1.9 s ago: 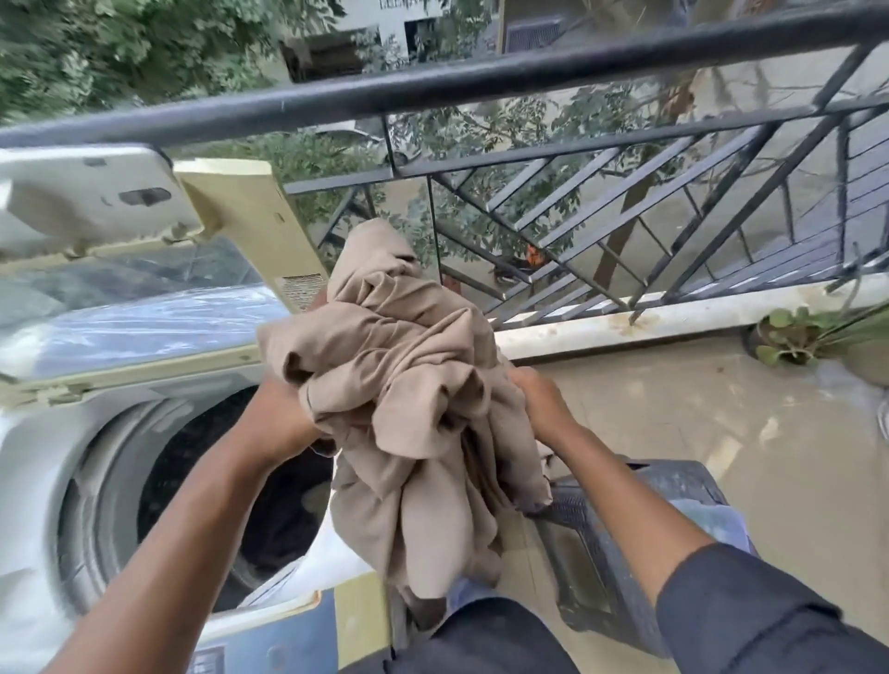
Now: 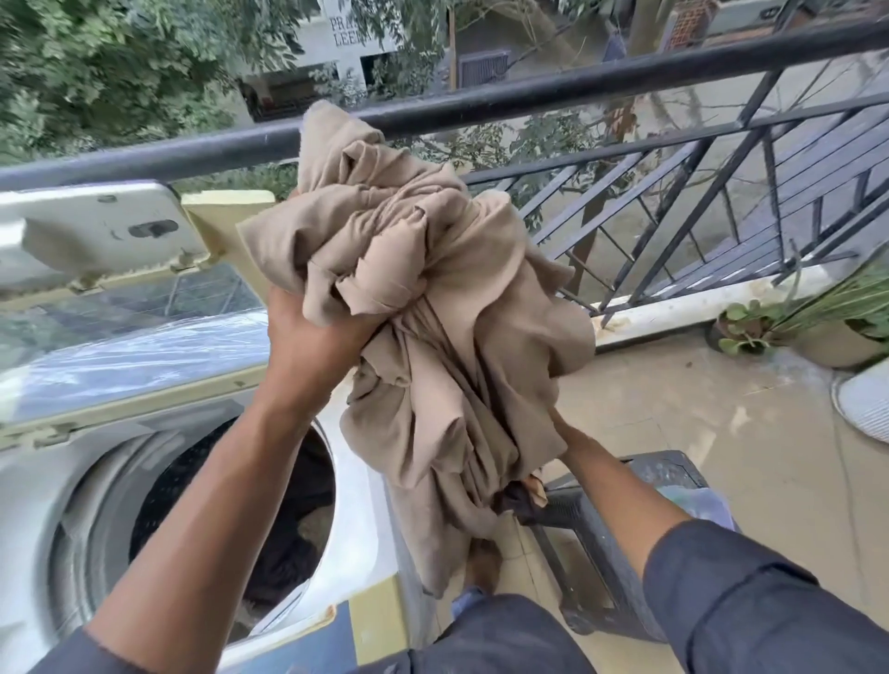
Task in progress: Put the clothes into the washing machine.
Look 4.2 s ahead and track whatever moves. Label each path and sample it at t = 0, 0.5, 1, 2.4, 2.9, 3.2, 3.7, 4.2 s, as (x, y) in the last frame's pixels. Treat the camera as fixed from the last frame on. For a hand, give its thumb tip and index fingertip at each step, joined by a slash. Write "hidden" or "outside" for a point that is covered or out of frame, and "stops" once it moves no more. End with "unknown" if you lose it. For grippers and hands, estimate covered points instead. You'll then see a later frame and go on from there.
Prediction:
beige cloth: (433, 327) (427, 341) (478, 332) (471, 349) (460, 326) (464, 334) (475, 353) (478, 371)
left hand: (412, 293)/(370, 233) (398, 308)/(367, 276) (438, 285)/(360, 225) (430, 313)/(412, 263) (397, 298)/(378, 267) unknown

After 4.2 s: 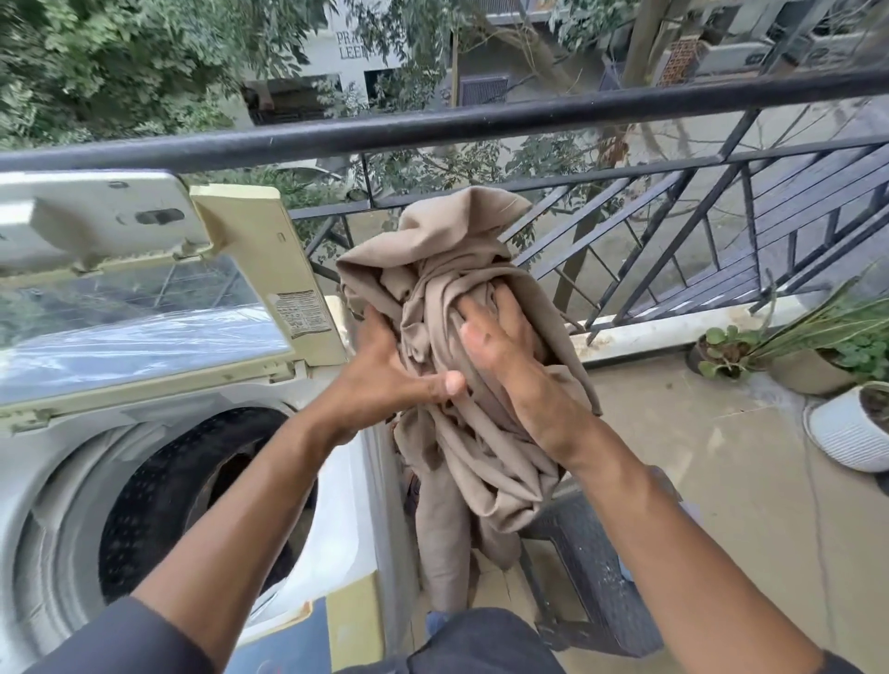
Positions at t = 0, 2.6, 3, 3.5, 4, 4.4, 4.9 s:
beige cloth: (465, 368) (433, 402) (270, 472) (119, 479) (203, 532) (228, 521) (259, 493)
left hand: (480, 384)/(453, 308) (342, 430)/(340, 382) (70, 625)/(141, 448) outside (75, 603)/(85, 492) (158, 560)/(179, 523) (159, 546)/(180, 519)
right hand: (453, 337)/(443, 291) (540, 326)/(501, 346) (244, 445)/(312, 375) (59, 528)/(151, 417) (220, 539)/(266, 470) (213, 534)/(249, 487) (200, 527)/(193, 519)

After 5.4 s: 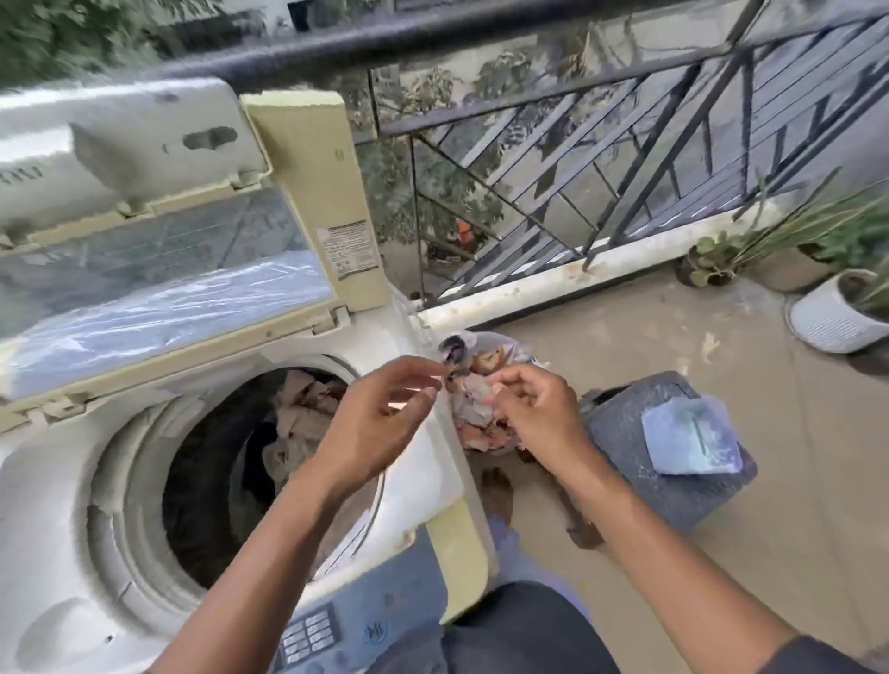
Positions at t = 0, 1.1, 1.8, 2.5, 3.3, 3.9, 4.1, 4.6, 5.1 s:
purple, orange and cream patterned sheet: (479, 393) (488, 376) (510, 342) (557, 311) (522, 327) (586, 318) (579, 315) (535, 296) (527, 312)
left hand: (428, 391)/(446, 373) (497, 395)/(501, 395) (540, 390)/(521, 371) (512, 275)/(526, 274) (538, 183)/(547, 210) (523, 380)/(495, 288) (452, 313)/(448, 296) (423, 127)/(456, 130) (417, 191)/(463, 193)
right hand: (500, 389)/(488, 383) (524, 401)/(541, 373) (553, 364)/(552, 368) (658, 253)/(641, 264) (576, 336)/(574, 337) (631, 231)/(672, 227) (639, 210)/(679, 201) (591, 278)/(589, 263) (618, 295)/(605, 287)

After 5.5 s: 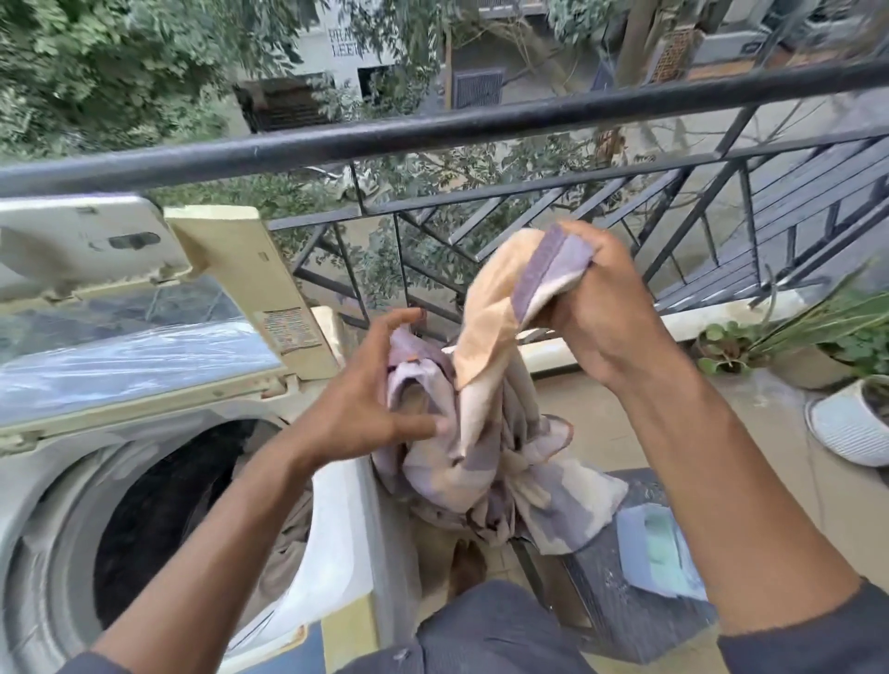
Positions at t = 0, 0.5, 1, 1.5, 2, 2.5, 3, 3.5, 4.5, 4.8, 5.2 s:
purple, orange and cream patterned sheet: (483, 410) (453, 413) (432, 388) (453, 345) (452, 414) (418, 358) (440, 391) (466, 411) (417, 376) (452, 405) (460, 400)
left hand: (443, 425)/(429, 327) (377, 354)/(392, 348) (356, 326)/(365, 282) (347, 340)/(342, 323) (455, 385)/(412, 296) (371, 287)/(352, 253) (373, 336)/(347, 310) (477, 422)/(420, 319) (373, 315)/(369, 290) (403, 366)/(372, 322) (453, 371)/(403, 304)
right hand: (522, 265)/(513, 266) (501, 367)/(499, 310) (510, 394)/(506, 385) (617, 173)/(593, 197) (423, 304)/(409, 321) (493, 451)/(480, 414) (565, 383)/(560, 388) (465, 334)/(467, 327) (527, 399)/(524, 412) (523, 318)/(534, 356) (450, 296)/(429, 328)

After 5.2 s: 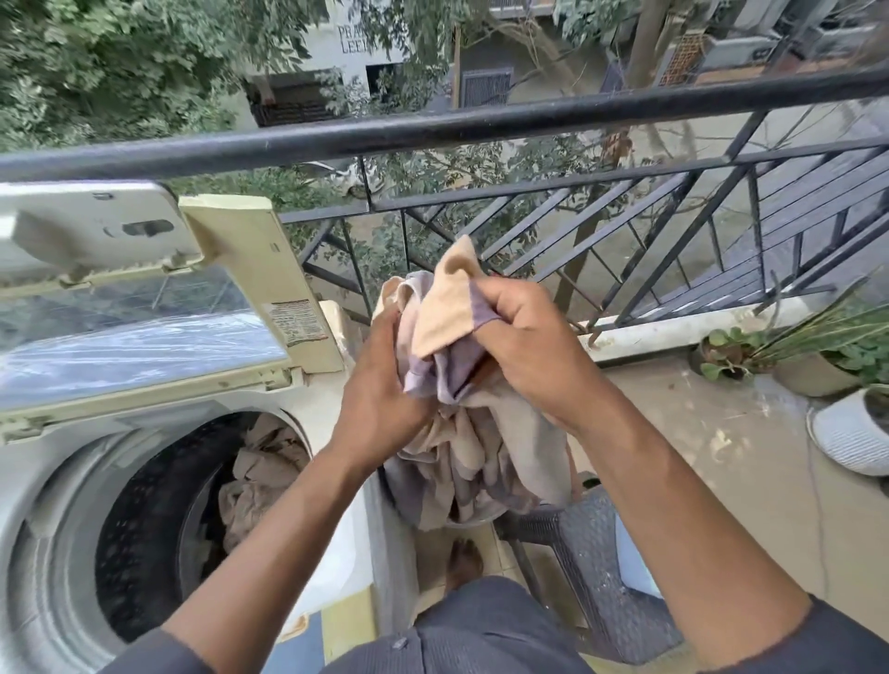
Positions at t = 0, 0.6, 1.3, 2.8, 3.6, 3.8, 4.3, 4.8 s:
purple, orange and cream patterned sheet: (465, 396) (418, 317) (451, 396) (438, 368) (463, 388) (478, 404) (434, 368) (429, 348)
left hand: (458, 367)/(410, 299) (395, 300)/(412, 304) (414, 388)/(395, 345) (381, 361)/(366, 383) (399, 342)/(387, 318) (489, 406)/(441, 319) (413, 333)/(392, 293) (406, 309)/(381, 268)
right hand: (458, 291)/(437, 323) (486, 455)/(499, 425) (552, 374)/(517, 372) (563, 378)/(554, 380) (564, 302)/(530, 294) (507, 320)/(471, 313) (524, 375)/(502, 339) (535, 397)/(537, 420)

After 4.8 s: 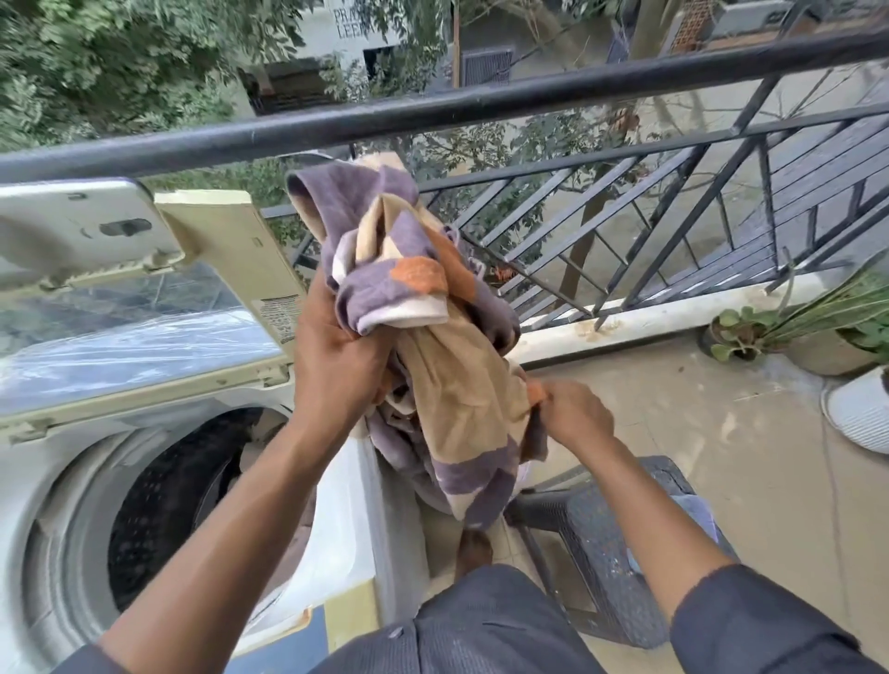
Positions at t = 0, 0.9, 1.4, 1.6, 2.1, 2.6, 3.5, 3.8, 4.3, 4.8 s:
purple, orange and cream patterned sheet: (424, 341) (461, 386) (459, 378) (459, 376) (458, 370) (481, 383) (451, 347) (452, 351) (468, 365) (495, 374)
left hand: (394, 303)/(368, 261) (453, 362)/(432, 347) unknown
right hand: (536, 387)/(538, 410) (448, 330)/(433, 332) unknown

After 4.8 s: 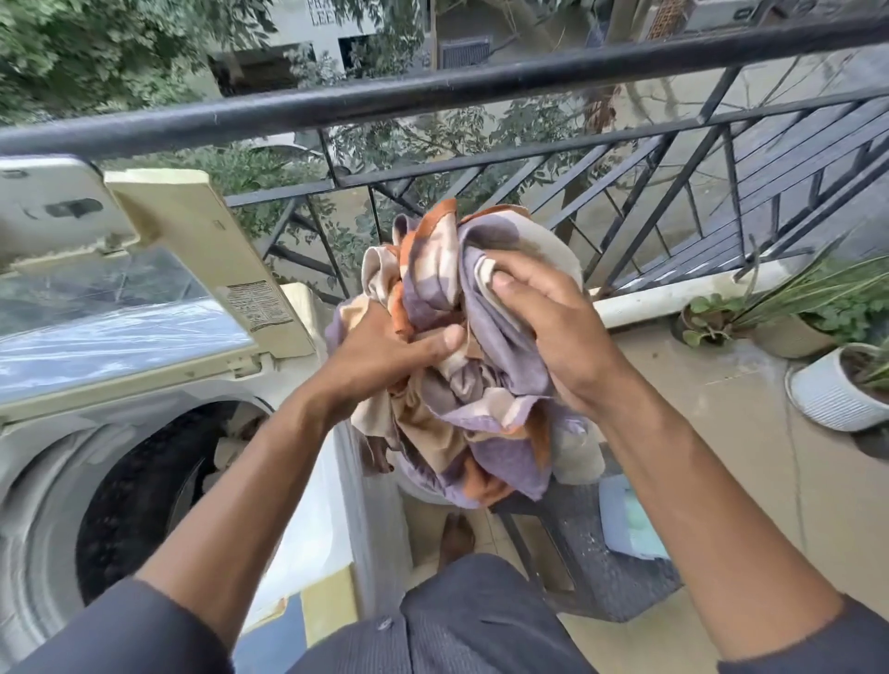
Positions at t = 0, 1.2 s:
purple, orange and cream patterned sheet: (465, 354) (445, 295)
left hand: (470, 337)/(461, 311) (399, 241)/(400, 209)
right hand: (492, 279)/(463, 259) (498, 413)/(510, 404)

